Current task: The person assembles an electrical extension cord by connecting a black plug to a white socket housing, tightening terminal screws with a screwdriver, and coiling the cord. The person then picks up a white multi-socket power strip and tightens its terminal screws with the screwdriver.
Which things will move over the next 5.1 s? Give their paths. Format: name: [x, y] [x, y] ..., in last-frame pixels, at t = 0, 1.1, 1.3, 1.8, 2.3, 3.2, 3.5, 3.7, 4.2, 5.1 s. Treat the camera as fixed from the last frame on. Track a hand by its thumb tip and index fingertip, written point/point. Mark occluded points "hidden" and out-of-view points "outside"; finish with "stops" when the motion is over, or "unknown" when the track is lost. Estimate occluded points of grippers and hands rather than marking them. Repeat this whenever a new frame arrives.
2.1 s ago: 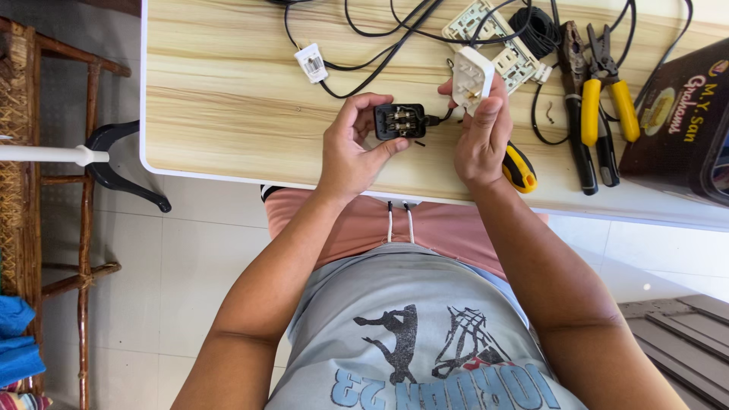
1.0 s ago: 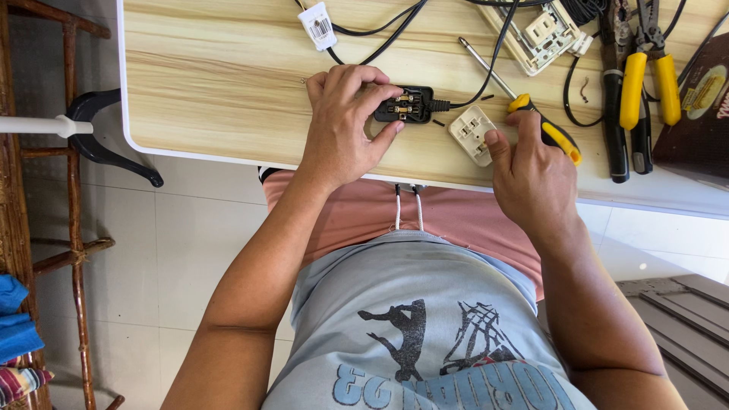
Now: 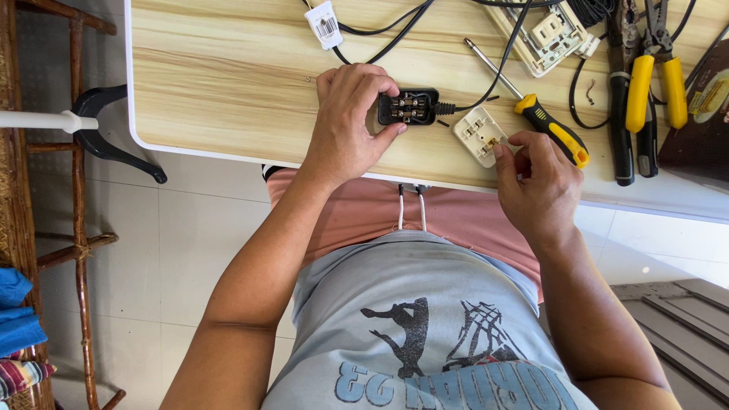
black socket housing with cord: [408, 107] [449, 110] [455, 121] [450, 128] [450, 137] [444, 140] [445, 140] [445, 140] [444, 138] [429, 141]
left hand: [404, 130]/[392, 95] [450, 150]/[418, 94] [457, 161]/[427, 106] [464, 179]/[427, 117] [472, 194]/[433, 131] [422, 156]/[410, 135] [428, 160]/[415, 141] [433, 161]/[418, 145] [414, 150]/[412, 136] [436, 147]/[411, 133]
right hand: [497, 145]/[513, 144] [513, 142]/[523, 136] [525, 147]/[514, 135] [498, 133]/[475, 130] [490, 134]/[470, 130] [486, 150]/[479, 132] [488, 148]/[472, 130] [481, 143]/[466, 134] [486, 143]/[477, 132] [464, 152]/[458, 144]

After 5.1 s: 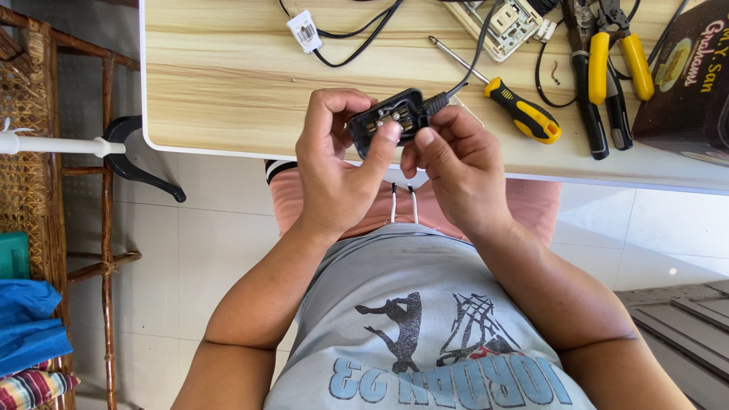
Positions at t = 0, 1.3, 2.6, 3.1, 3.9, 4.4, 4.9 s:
black socket housing with cord: [388, 123] [390, 115] [348, 98] [360, 106] [355, 76] stops
white plug with barcode label: [304, 31] [304, 31] [304, 31] [296, 34] [369, 49] [368, 55] [369, 57]
left hand: [391, 126]/[366, 114] [397, 108]/[385, 96] [366, 116]/[349, 75] [381, 116]/[360, 80] [375, 90]/[353, 51] stops
right hand: [425, 134]/[419, 127] [476, 161]/[474, 141] [455, 115]/[462, 98] [296, 56]/[321, 24] [386, 59]/[379, 32] [385, 65]/[373, 42] [384, 70]/[370, 43]

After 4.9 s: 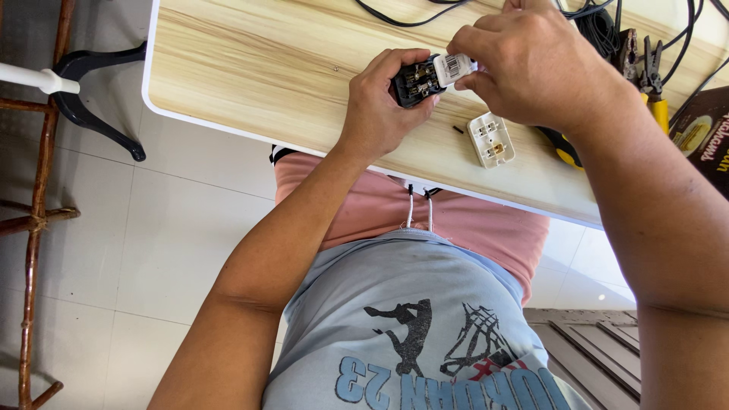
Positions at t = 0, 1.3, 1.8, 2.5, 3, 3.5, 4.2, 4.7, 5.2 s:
white plug with barcode label: [452, 68] [450, 64] [422, 41] [383, 8] stops

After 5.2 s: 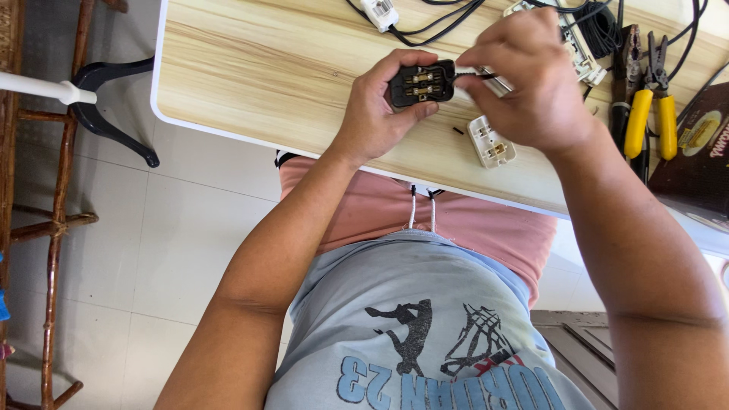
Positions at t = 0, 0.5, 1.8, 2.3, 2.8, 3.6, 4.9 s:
black socket housing with cord: [421, 83] [411, 82] [412, 93] [411, 92] [414, 89] [400, 73] [400, 79]
white plug with barcode label: [380, 11] [380, 11] [380, 11] [380, 11] [380, 11] [418, 3] [423, 69]
left hand: [438, 108]/[434, 61] [426, 101]/[422, 65] [423, 111]/[421, 76] [422, 99]/[419, 76] [434, 114]/[422, 69] [430, 89]/[404, 46] [430, 94]/[406, 57]
right hand: [472, 80]/[475, 69] [534, 131]/[540, 129] [522, 137]/[530, 134] [522, 137]/[528, 134] [534, 110]/[537, 108] [451, 6]/[467, 8] [446, 80]/[429, 52]

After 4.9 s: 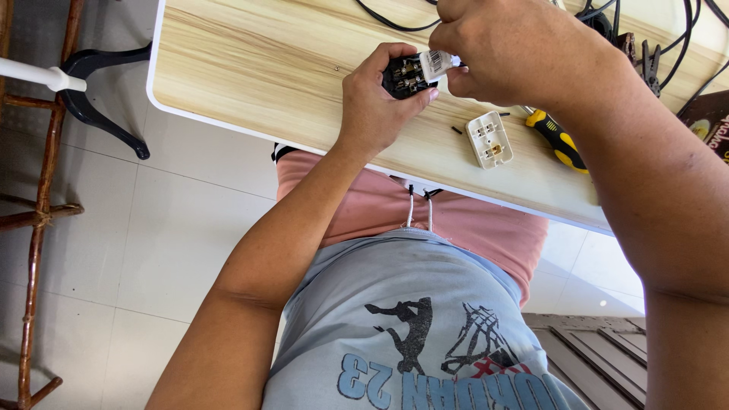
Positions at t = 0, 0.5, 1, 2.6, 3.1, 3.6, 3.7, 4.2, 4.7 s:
white plug with barcode label: [436, 64] [436, 66] [442, 65] [474, 7] [432, 15] [403, 22] stops
left hand: [436, 91]/[415, 54] [435, 93]/[414, 55] [436, 89]/[414, 52] [435, 91]/[419, 48] [434, 92]/[420, 49] [424, 88]/[420, 43] [420, 91]/[417, 43] [420, 80]/[419, 43] [403, 96]/[417, 39]
right hand: [455, 77]/[440, 49] [458, 82]/[446, 54] [454, 85]/[444, 51] [484, 30]/[497, 5] unknown

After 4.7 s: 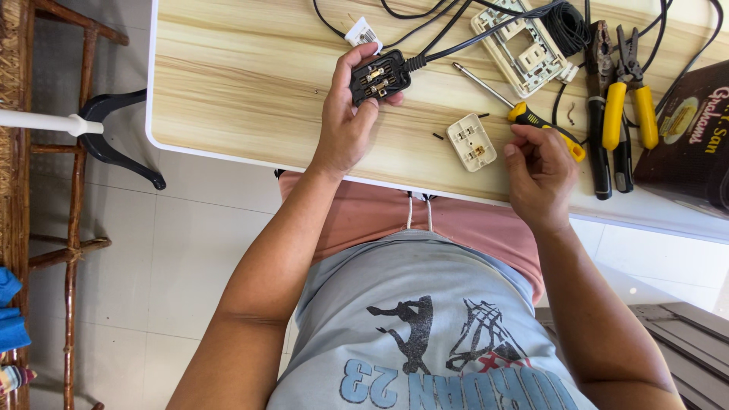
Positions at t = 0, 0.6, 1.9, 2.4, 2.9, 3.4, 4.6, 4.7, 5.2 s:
black socket housing with cord: [379, 77] [383, 79] [383, 72] [409, 108] [406, 102] [399, 94] [319, 29] [326, 36] [420, 89]
left hand: [371, 102]/[376, 45] [382, 99]/[379, 47] [383, 84]/[381, 47] [408, 121]/[416, 85] [409, 117]/[414, 76] [409, 118]/[404, 68] [331, 50]/[317, 14] [336, 61]/[319, 13] [431, 114]/[425, 61]
right hand: [510, 144]/[514, 128] [506, 144]/[510, 129] [472, 162]/[491, 121] [473, 162]/[496, 122] [494, 145]/[514, 121] [492, 146]/[510, 121] [329, 95]/[323, 81] [335, 93]/[327, 81] [477, 109]/[482, 110]

